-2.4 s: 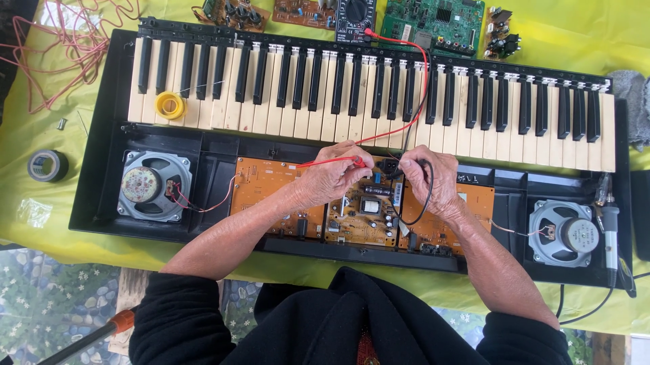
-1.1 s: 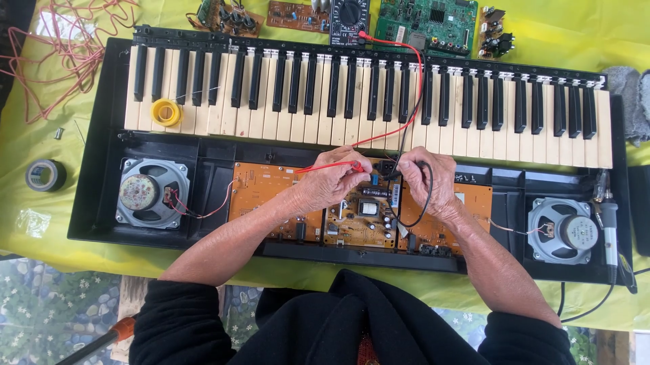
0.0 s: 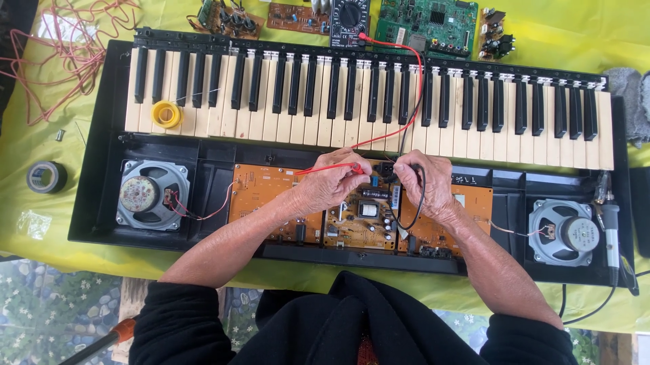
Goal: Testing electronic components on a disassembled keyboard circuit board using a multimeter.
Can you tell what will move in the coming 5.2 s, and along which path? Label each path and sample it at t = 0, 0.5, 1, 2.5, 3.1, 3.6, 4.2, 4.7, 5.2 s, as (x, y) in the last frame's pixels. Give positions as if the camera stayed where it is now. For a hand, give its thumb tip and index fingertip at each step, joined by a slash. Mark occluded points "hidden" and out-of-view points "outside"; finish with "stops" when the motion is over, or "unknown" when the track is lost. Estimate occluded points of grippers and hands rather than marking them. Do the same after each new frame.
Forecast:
red multimeter probe: (356, 168) (356, 169) (356, 169) (333, 231) (338, 231) (339, 233) (315, 229) stops
black multimeter probe: (412, 166) (412, 165) (411, 165) (423, 211) (416, 221) stops
left hand: (369, 175)/(371, 174) (369, 175)/(370, 174) (370, 176)/(370, 176) (349, 232)/(353, 230) (354, 231)/(358, 227) (357, 232)/(359, 229) (332, 226)/(334, 223) stops
right hand: (400, 158)/(395, 168) (400, 156)/(394, 169) (398, 157)/(394, 169) (425, 218)/(425, 210) (419, 221)/(414, 219) (420, 220)/(416, 220) stops

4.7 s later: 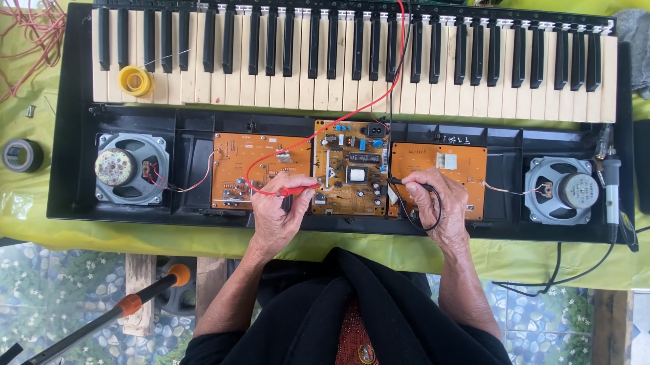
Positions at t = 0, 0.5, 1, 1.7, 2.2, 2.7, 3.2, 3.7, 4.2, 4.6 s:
red multimeter probe: (292, 191) (292, 190) (294, 189) (302, 193) (305, 192) (311, 198) (322, 199) (319, 197) stops
black multimeter probe: (408, 182) (408, 184) (405, 185) (403, 186) (403, 185) (404, 185) (403, 188) (359, 192) stops
left hand: (309, 188)/(313, 184) (309, 188)/(311, 184) (310, 185)/(313, 182) (315, 188)/(319, 184) (318, 191)/(321, 189) (326, 197)/(330, 195) (332, 196)/(337, 193) (329, 193)/(334, 191) stops
right hand: (409, 180)/(405, 182) (413, 180)/(408, 183) (407, 182)/(403, 184) (401, 183)/(397, 183) (401, 184)/(397, 184) (400, 185)/(397, 184) (405, 186)/(400, 186) (355, 195)/(352, 192) stops

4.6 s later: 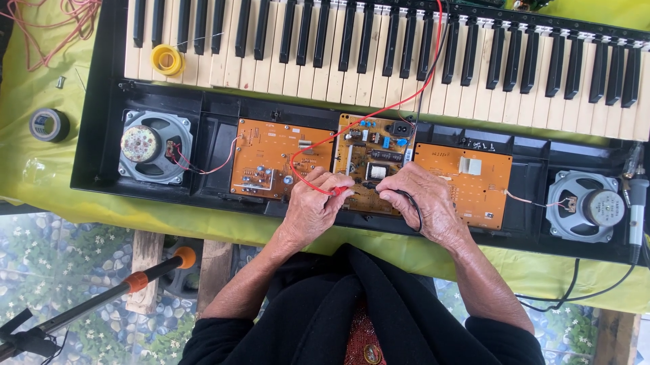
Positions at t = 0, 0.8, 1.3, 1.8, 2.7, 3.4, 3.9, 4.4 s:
red multimeter probe: (338, 191) (338, 190) (338, 189) (341, 194) (351, 206) (344, 200) (344, 200) (353, 120)
black multimeter probe: (385, 189) (384, 187) (391, 198) (383, 196) (381, 201) (385, 198) (402, 196) (426, 136)
left hand: (348, 188)/(354, 187) (349, 187)/(350, 187) (351, 187)/(352, 186) (353, 189)/(353, 189) (359, 196)/(360, 195) (354, 193)/(357, 190) (354, 194)/(357, 191) (365, 127)/(372, 124)
right hand: (379, 193)/(376, 191) (378, 193)/(376, 190) (374, 197)/(370, 195) (373, 199)/(369, 197) (369, 202)/(366, 200) (374, 199)/(374, 197) (392, 196)/(386, 193) (412, 133)/(409, 134)

